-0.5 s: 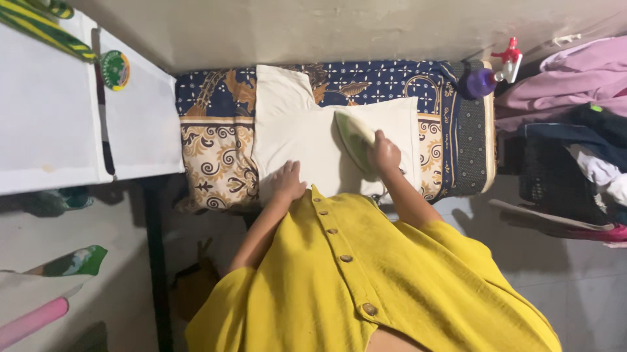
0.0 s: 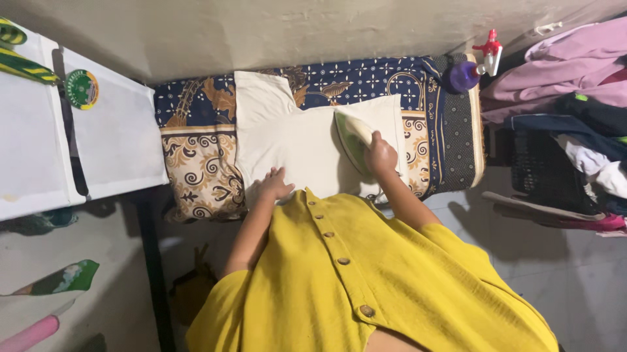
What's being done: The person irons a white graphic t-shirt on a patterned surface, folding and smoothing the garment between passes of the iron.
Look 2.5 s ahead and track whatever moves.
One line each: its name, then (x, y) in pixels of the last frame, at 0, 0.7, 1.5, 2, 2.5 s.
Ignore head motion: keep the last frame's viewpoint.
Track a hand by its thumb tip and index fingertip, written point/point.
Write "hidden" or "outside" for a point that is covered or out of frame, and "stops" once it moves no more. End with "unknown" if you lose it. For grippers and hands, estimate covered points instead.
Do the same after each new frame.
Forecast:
green and white clothes iron: (357, 142) (384, 123) (392, 146) (396, 139) (396, 127)
left hand: (293, 185)/(281, 165) (293, 184)/(279, 167) (304, 190)/(284, 176) stops
right hand: (370, 147)/(375, 138) (398, 124)/(404, 117) (398, 144)/(413, 142) (401, 137)/(415, 135) (403, 124)/(416, 119)

